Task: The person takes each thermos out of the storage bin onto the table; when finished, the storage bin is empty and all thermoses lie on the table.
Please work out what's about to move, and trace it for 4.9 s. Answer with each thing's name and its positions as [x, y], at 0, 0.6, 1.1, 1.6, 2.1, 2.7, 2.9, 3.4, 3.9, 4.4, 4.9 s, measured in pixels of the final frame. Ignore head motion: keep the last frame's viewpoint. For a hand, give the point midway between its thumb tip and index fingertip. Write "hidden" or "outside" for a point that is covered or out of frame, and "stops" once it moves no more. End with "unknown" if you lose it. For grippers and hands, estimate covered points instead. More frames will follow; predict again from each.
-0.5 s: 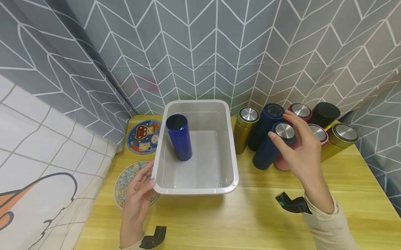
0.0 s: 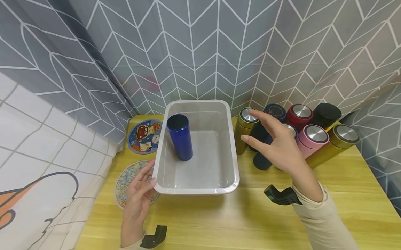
glossy blue thermos with black lid: [180, 138] [180, 138] [180, 138] [180, 138] [181, 138] [182, 138] [182, 138] [185, 139] [190, 138] [197, 132] [236, 122]
right hand: [245, 125] [212, 120] [194, 124] [183, 125] [177, 124] [175, 127] [176, 127] [179, 129] [184, 130] [195, 123] [236, 111]

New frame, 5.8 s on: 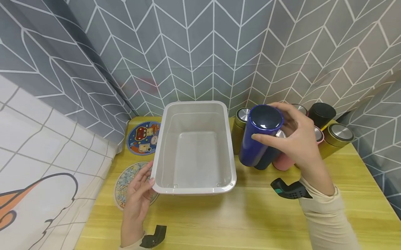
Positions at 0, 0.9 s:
glossy blue thermos with black lid: [259, 135] [244, 146]
right hand: [261, 123] [243, 136]

